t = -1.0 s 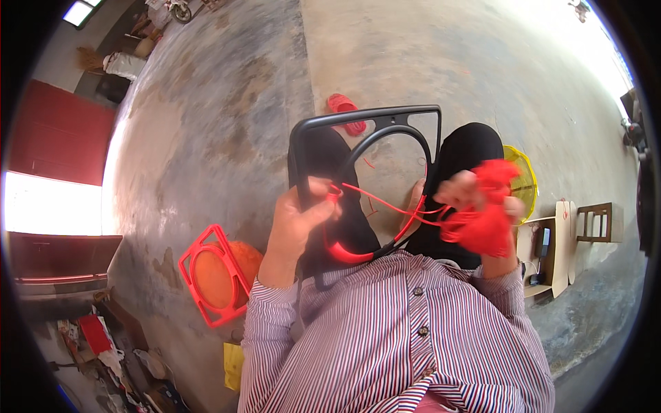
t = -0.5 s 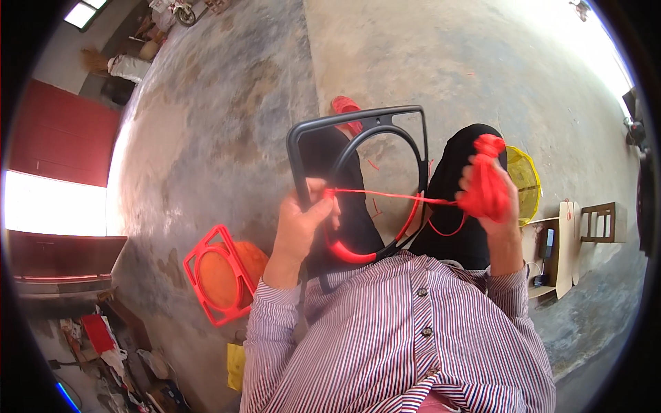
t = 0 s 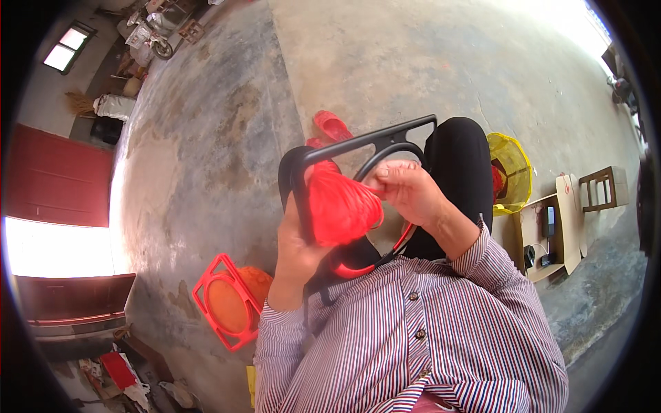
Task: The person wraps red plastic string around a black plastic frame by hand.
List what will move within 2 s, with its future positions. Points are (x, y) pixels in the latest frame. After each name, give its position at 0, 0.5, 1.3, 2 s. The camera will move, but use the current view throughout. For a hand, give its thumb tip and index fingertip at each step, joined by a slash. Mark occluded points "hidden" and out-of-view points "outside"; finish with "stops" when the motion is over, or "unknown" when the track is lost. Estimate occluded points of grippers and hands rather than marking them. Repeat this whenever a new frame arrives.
bundle of red plastic string: (337, 203) (375, 202) (358, 210) (381, 199)
left hand: (343, 231)/(330, 190) (336, 235)/(330, 223) (346, 219)/(338, 206) (334, 231)/(327, 222)
right hand: (374, 173)/(357, 176) (400, 180)/(389, 177) (354, 182)/(356, 175) (392, 185)/(378, 182)

